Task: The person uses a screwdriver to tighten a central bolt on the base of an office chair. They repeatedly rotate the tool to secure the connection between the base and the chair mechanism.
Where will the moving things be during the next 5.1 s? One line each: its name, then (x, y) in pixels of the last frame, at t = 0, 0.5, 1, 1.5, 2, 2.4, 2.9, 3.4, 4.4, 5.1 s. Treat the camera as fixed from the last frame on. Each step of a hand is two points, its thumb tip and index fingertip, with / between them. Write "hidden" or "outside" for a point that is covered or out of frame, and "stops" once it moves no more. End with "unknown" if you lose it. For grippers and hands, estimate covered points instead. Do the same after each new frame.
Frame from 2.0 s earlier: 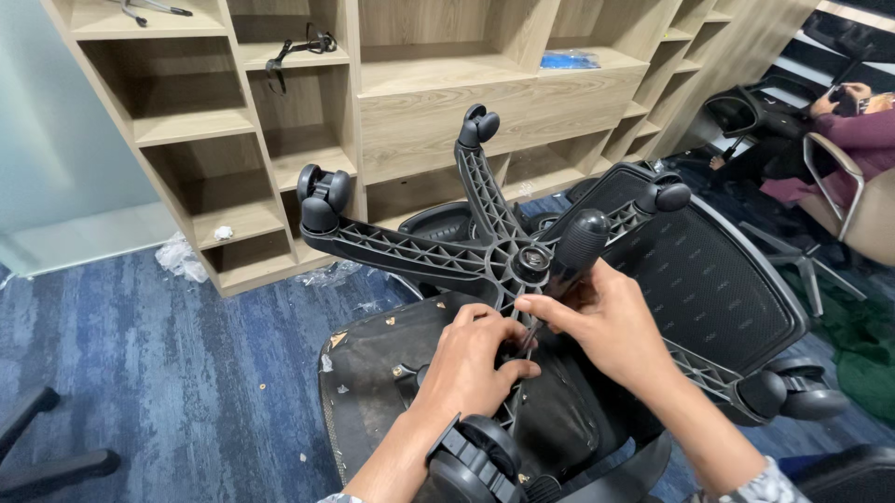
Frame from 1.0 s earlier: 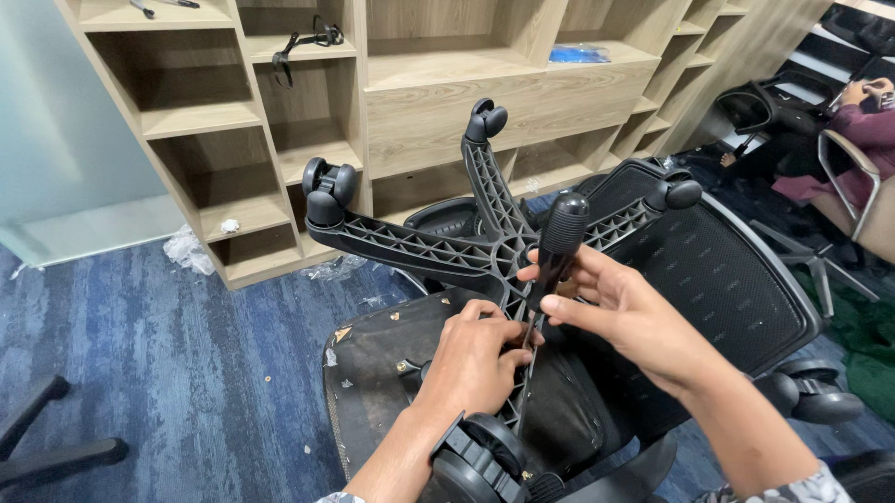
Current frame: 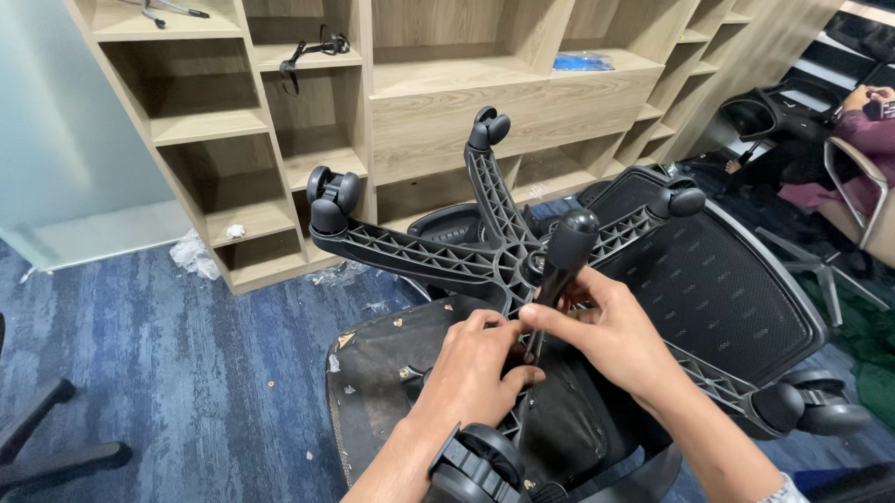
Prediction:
black-handled screwdriver: (559, 271) (543, 269) (551, 263) (578, 285) (563, 276) (553, 272) (586, 294) (555, 283) (589, 281) (569, 271)
left hand: (531, 374)/(526, 332) (517, 360)/(528, 349) (515, 365)/(521, 343) (519, 366)/(523, 354) (538, 380)/(517, 348) (524, 361)/(532, 359) (534, 368)/(526, 349) (544, 378)/(518, 346) (530, 363)/(524, 349) (529, 359)/(533, 351)
right hand: (529, 315)/(535, 302) (545, 312)/(533, 280) (538, 319)/(527, 262) (516, 317)/(529, 295) (532, 319)/(536, 310) (552, 318)/(530, 288) (527, 342)/(527, 305) (542, 330)/(531, 304) (542, 322)/(543, 289) (543, 321)/(535, 283)

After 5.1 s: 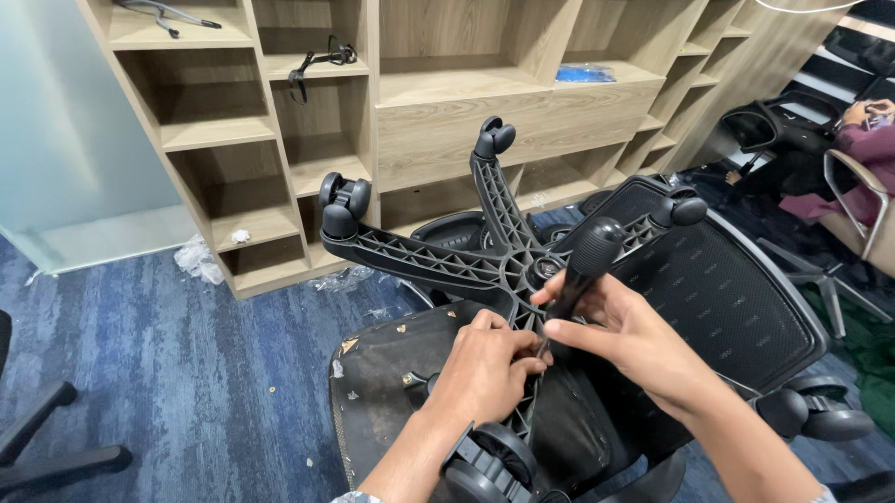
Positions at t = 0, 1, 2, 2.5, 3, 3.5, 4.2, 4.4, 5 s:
black-handled screwdriver: (579, 277) (581, 277) (576, 279) (586, 285) (594, 293) (583, 289) (613, 285) (602, 282) (567, 271)
left hand: (538, 363)/(542, 355) (548, 380)/(528, 361) (536, 362)/(546, 355) (537, 368)/(539, 359) (541, 373)/(533, 360) (549, 388)/(529, 366) (543, 371)/(537, 365) (545, 368)/(536, 360) (540, 364)/(543, 360)
right hand: (554, 325)/(545, 288) (551, 329)/(547, 302) (560, 326)/(544, 297) (557, 330)/(550, 297) (548, 333)/(550, 315) (559, 330)/(556, 295) (556, 322)/(564, 300) (577, 320)/(568, 291) (556, 327)/(545, 302)

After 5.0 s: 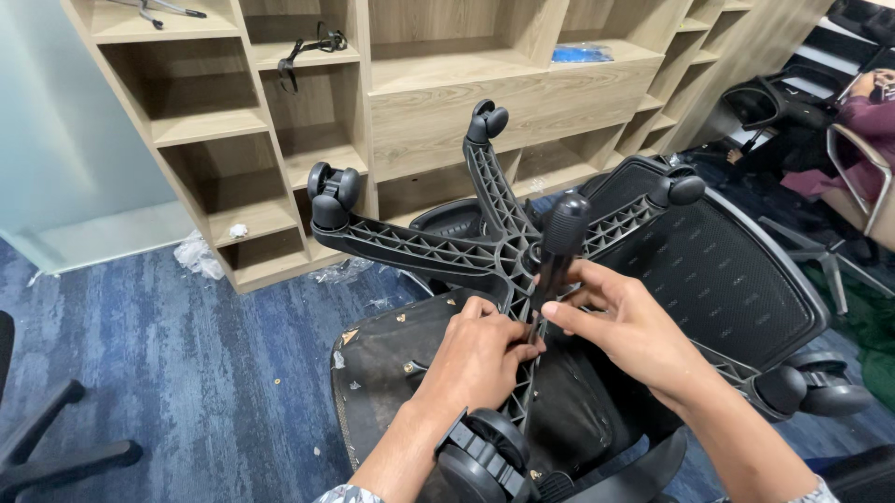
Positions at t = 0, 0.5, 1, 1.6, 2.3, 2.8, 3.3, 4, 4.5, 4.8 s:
black-handled screwdriver: (557, 254) (571, 265) (559, 276) (573, 258) (592, 281) (582, 278) (557, 285) (568, 296) (594, 301) (599, 289)
left hand: (532, 348)/(535, 345) (533, 355)/(528, 345) (527, 357)/(527, 341) (522, 353)/(531, 321) (528, 358)/(528, 349) (533, 375)/(515, 351) (518, 360)/(513, 354) (520, 368)/(511, 353) (520, 364)/(506, 357) (520, 360)/(520, 357)
right hand: (546, 311)/(535, 287) (546, 326)/(538, 288) (522, 325)/(535, 306) (552, 305)/(544, 279) (536, 320)/(537, 298) (539, 325)/(561, 308) (518, 327)/(519, 298) (519, 339)/(528, 296) (529, 325)/(558, 305) (553, 322)/(554, 294)

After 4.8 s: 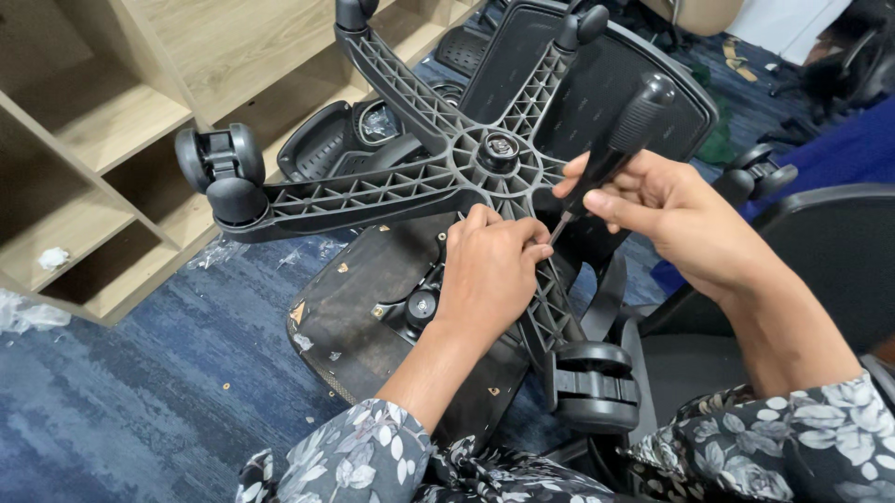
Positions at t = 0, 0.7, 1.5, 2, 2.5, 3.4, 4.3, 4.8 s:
black-handled screwdriver: (613, 149) (601, 138) (596, 135) (586, 125) (597, 126) (601, 127) (599, 131) (593, 130)
left hand: (548, 249)/(544, 246) (553, 233)/(550, 235) (560, 225)/(569, 222) (572, 212)/(572, 208) (568, 236)/(549, 220) (567, 230)/(560, 219) (557, 222)/(565, 219) (568, 221)/(565, 200)
right hand: (589, 200)/(569, 172) (568, 189)/(554, 178) (585, 178)/(555, 139) (566, 183)/(550, 160) (570, 177)/(569, 147) (563, 176)/(560, 151) (627, 121)/(599, 69) (623, 129)/(620, 54)

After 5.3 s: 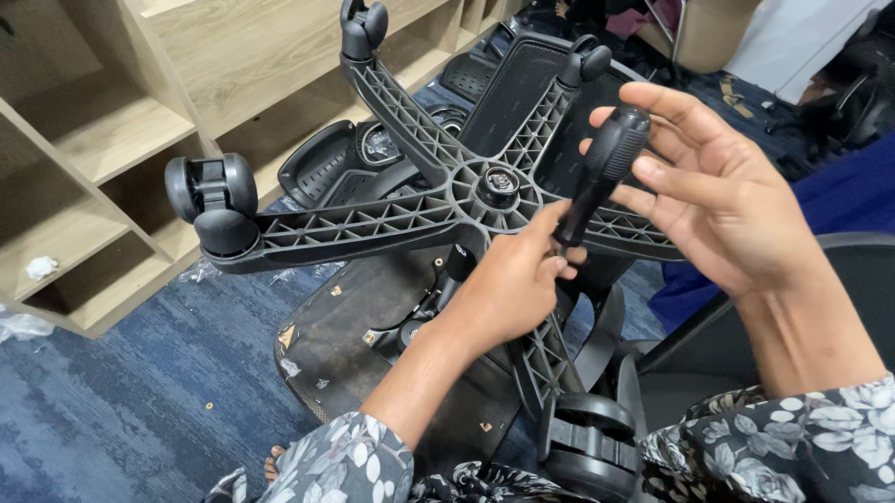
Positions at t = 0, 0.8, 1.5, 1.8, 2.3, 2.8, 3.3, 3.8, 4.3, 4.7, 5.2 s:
black-handled screwdriver: (600, 175) (626, 196) (629, 207) (627, 204) (638, 194) (647, 201) (641, 194) (635, 198) (632, 189) (622, 188) (625, 183)
left hand: (557, 263)/(569, 203) (601, 259)/(592, 222) (599, 250)/(606, 201) (621, 252)/(602, 216) (625, 231)/(619, 171) (621, 236)/(613, 206) (655, 258)/(597, 149) (605, 221)/(594, 144) (611, 231)/(595, 165) (627, 233)/(601, 153) (601, 224)/(595, 169)
right hand: (642, 163)/(625, 94) (638, 182)/(627, 119) (663, 201)/(637, 139) (627, 212)/(633, 157) (656, 208)/(639, 133) (674, 209)/(650, 141) (631, 207)/(650, 149) (675, 204)/(632, 134) (633, 186)/(635, 124) (646, 183)/(629, 134) (655, 172)/(613, 135)

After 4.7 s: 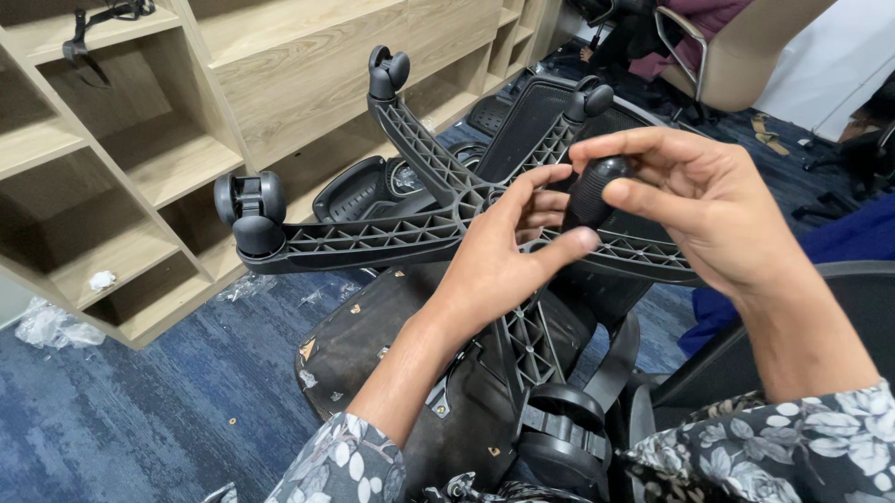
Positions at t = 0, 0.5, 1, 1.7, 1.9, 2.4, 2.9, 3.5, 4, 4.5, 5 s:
left hand: (594, 239)/(573, 169) (576, 233)/(574, 185) (574, 230)/(574, 185) (561, 236)/(559, 177) (584, 250)/(561, 161) (565, 240)/(566, 164) (571, 235)/(564, 174) (571, 235)/(563, 177) (588, 244)/(571, 188) (580, 244)/(567, 193) (598, 254)/(570, 190)
right hand: (609, 193)/(593, 151) (612, 182)/(576, 151) (604, 197)/(572, 151) (604, 191)/(574, 140) (597, 202)/(593, 145) (603, 193)/(581, 148) (620, 194)/(589, 151) (620, 196)/(588, 155) (606, 204)/(588, 153) (598, 213)/(596, 150) (592, 212)/(601, 156)

